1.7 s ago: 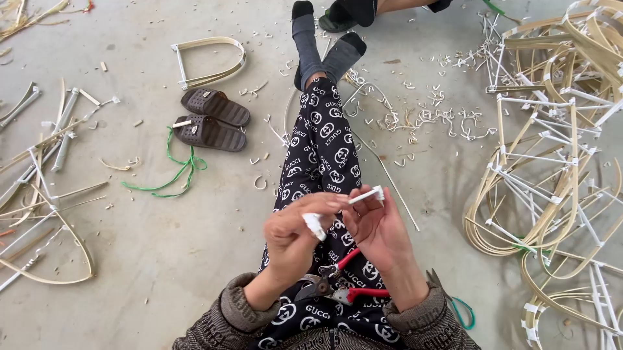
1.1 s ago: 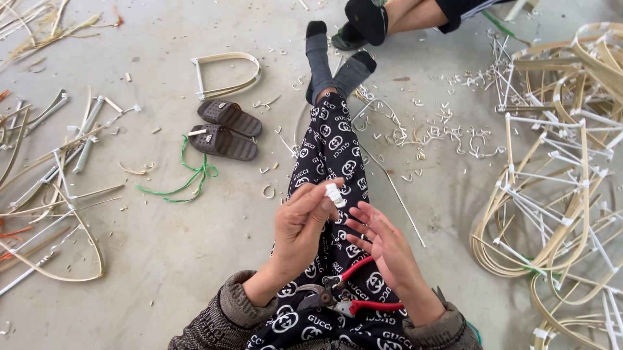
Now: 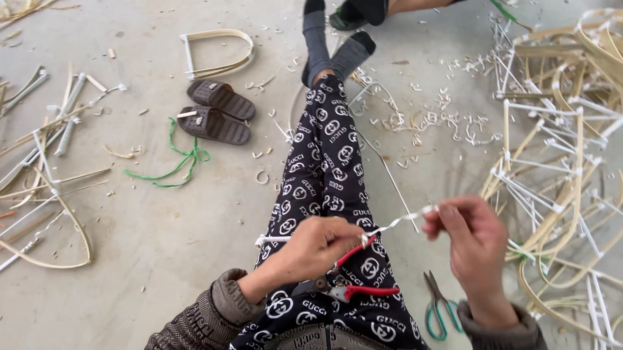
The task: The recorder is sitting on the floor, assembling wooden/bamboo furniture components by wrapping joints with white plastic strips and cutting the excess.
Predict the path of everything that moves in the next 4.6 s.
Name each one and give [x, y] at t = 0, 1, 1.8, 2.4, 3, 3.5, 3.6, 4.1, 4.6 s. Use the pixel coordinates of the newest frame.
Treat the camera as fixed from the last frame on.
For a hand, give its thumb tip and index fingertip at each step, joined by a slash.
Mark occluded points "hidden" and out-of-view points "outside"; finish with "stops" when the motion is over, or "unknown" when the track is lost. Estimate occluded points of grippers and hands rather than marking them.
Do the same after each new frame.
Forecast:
white-wrapped bamboo stick: [310, 240] [307, 241] [315, 250] [303, 240] [317, 252] [316, 260] [313, 258] [293, 231] [303, 237]
white plastic binding strip: [399, 221] [377, 259] [391, 206] [358, 225] [383, 211] [387, 215] [385, 212] [340, 211] [354, 219]
left hand: [356, 242]/[365, 235] [352, 229]/[358, 222] [362, 251]/[368, 248] [351, 232]/[354, 229] [366, 258]/[368, 256] [360, 266]/[365, 264] [354, 264]/[361, 261] [333, 216]/[335, 213] [349, 229]/[355, 223]
right hand: [448, 210]/[444, 206] [382, 282]/[376, 270] [428, 163]/[419, 164] [366, 244]/[359, 233] [390, 184]/[384, 188] [407, 163]/[402, 166] [409, 163]/[404, 165] [387, 190]/[382, 183] [365, 226]/[359, 219]

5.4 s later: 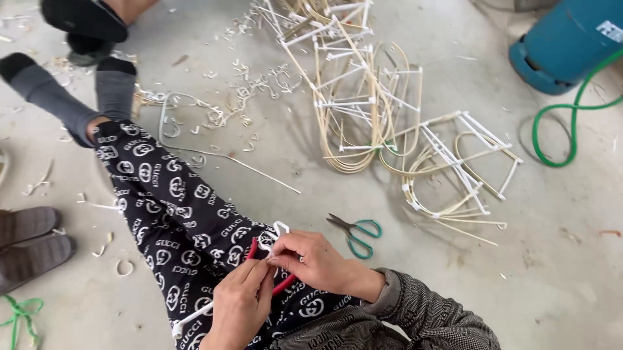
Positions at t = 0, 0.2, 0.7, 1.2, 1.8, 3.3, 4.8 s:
white-wrapped bamboo stick: [219, 302] [270, 266] [371, 208] [381, 213] [398, 228] [261, 197] [193, 320]
curved bamboo frame with white joints: [438, 199] [438, 199] [438, 199] [451, 207] [434, 208] outside outside
white plastic binding strip: [275, 233] [312, 221] [410, 210] [416, 209] hidden [309, 144] [197, 234]
left hand: [270, 271]/[269, 264] [289, 274]/[283, 249] [150, 306]/[140, 293] [137, 310]/[125, 301] [131, 305]/[126, 294] [98, 258]/[107, 237] [195, 265]/[213, 248]
right hand: [273, 261]/[276, 255] [308, 244]/[309, 241] [401, 216]/[403, 217] [407, 220]/[411, 218] [436, 237]/[438, 234] [297, 174]/[299, 168] [208, 255]/[200, 247]

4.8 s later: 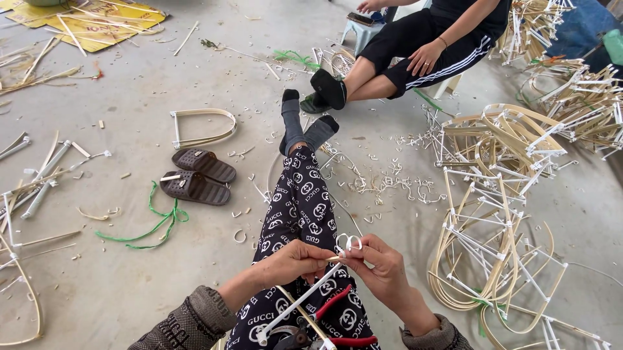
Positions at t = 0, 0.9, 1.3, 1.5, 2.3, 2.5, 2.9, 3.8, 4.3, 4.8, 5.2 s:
white-wrapped bamboo stick: [302, 298] [279, 266] [279, 265] [280, 269] [280, 272] [276, 271] [272, 270] [263, 268] [260, 273] [266, 279] [256, 280]
curved bamboo frame with white joints: [292, 297] [268, 303] [267, 299] [269, 300] [264, 301] [258, 300] [257, 289] [262, 302] [251, 304] [258, 311] [247, 312]
white plastic binding strip: [349, 243] [353, 238] [353, 236] [349, 236] [355, 243] [359, 258] [323, 270] [324, 277] [327, 289] [332, 295] [332, 287]
left hand: [326, 263]/[341, 261] [344, 271]/[347, 263] [350, 279]/[346, 273] [350, 280]/[346, 273] [349, 287]/[351, 279] [344, 285]/[345, 270] [324, 253]/[329, 249] [327, 262]/[336, 255] [323, 270]/[330, 259] [330, 281]/[343, 265] [319, 273]/[326, 261]
right hand: [344, 262]/[345, 252] [349, 253]/[348, 257] [350, 247]/[350, 252] [347, 249]/[349, 257] [353, 253]/[355, 259] [355, 270]/[351, 270] [360, 263]/[357, 271] [353, 254]/[344, 256] [348, 277]/[338, 270] [349, 274]/[342, 272] [335, 296]/[324, 293]

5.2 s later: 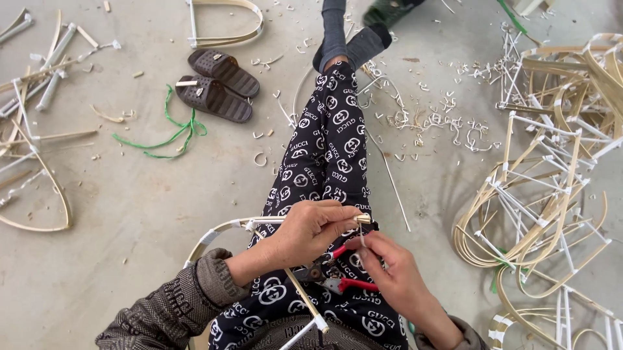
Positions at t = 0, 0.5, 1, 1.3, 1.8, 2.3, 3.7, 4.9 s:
white-wrapped bamboo stick: [280, 220] [289, 228] [283, 227] [279, 223] [279, 222] [287, 233] [284, 226] [279, 223]
white plastic binding strip: [362, 238] [385, 239] [381, 264] [351, 239] [359, 244] [372, 229] [357, 243] [374, 239]
left hand: [353, 225]/[363, 212] [366, 253]/[374, 242] [357, 239]/[365, 230] [353, 230]/[359, 222] [350, 227]/[356, 219] [363, 255]/[369, 246] [355, 227]/[364, 218] [351, 217]/[359, 209]
right hand: [363, 249]/[352, 242] [386, 235]/[372, 242] [387, 247]/[385, 263] [367, 251]/[359, 223] [363, 260]/[355, 256] [389, 202]/[387, 222] [367, 234]/[362, 224] [386, 270]/[376, 260]

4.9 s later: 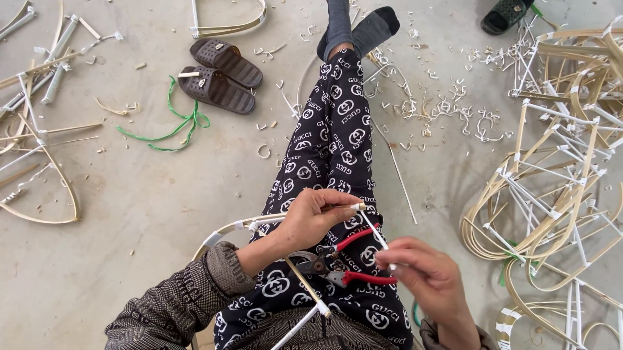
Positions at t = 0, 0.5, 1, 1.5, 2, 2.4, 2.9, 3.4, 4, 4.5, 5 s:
white-wrapped bamboo stick: [279, 218] [283, 217] [284, 218] [285, 220] [277, 225] [277, 227] [283, 248] [293, 238] [293, 245] [287, 239] [283, 249]
curved bamboo frame with white joints: [273, 248] [271, 247] [271, 249] [269, 249] [269, 252] [272, 252] [277, 274] [279, 268] [282, 273] [277, 268] [260, 266]
white plastic binding strip: [377, 235] [369, 225] [375, 218] [366, 221] [358, 216] [351, 212] [371, 234] [375, 241] [376, 248] [364, 241] [361, 248]
left hand: [353, 212]/[362, 204] [357, 218]/[365, 209] [358, 219]/[365, 210] [360, 226]/[366, 216] [356, 235]/[362, 229] [358, 224]/[367, 216] [369, 245]/[380, 237] [373, 251]/[382, 243] [373, 261]/[380, 257] [363, 256]/[376, 251] [355, 270]/[360, 270]
right hand: [388, 267]/[378, 257] [381, 235]/[370, 228] [376, 225]/[381, 215] [370, 225]/[377, 221] [365, 231]/[362, 223] [383, 218]/[378, 208] [387, 254]/[390, 265] [406, 253]/[392, 252] [374, 233]/[374, 229] [382, 196]/[374, 206] [366, 263]/[368, 258]

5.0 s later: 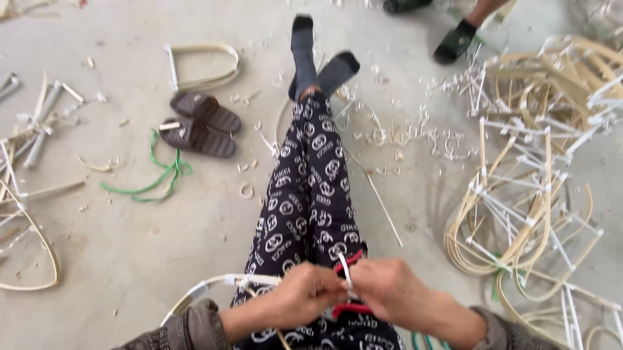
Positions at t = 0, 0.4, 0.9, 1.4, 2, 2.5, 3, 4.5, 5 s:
white-wrapped bamboo stick: [270, 281] [276, 292] [268, 264] [259, 233] [270, 240] [210, 195] [148, 136] [272, 202] [262, 205]
curved bamboo frame with white joints: [248, 301] [250, 297] [251, 259] [241, 267] [241, 270] [217, 231] [204, 129] [286, 182] [276, 187]
white plastic binding strip: [346, 271] [359, 275] [316, 217] [330, 227] [344, 248] hidden hidden hidden hidden
green-handled scissors: [422, 341] [426, 320] [428, 312] [431, 315] [396, 282] [421, 257] [398, 259] [410, 268] [410, 268]
left hand: [342, 294]/[348, 294] [351, 302]/[350, 306] [313, 229]/[325, 223] [324, 250]/[346, 216] [332, 273]/[359, 242] [283, 203]/[297, 180] [132, 124]/[123, 103] [304, 268]/[288, 201] [272, 254]/[275, 224]
right hand: [352, 286]/[353, 281] [360, 245]/[360, 253] [427, 324]/[439, 312] [433, 324]/[438, 316] [393, 308]/[401, 268] [408, 266]/[411, 261] [403, 258]/[411, 245] [297, 254]/[299, 245] [289, 256]/[294, 249]

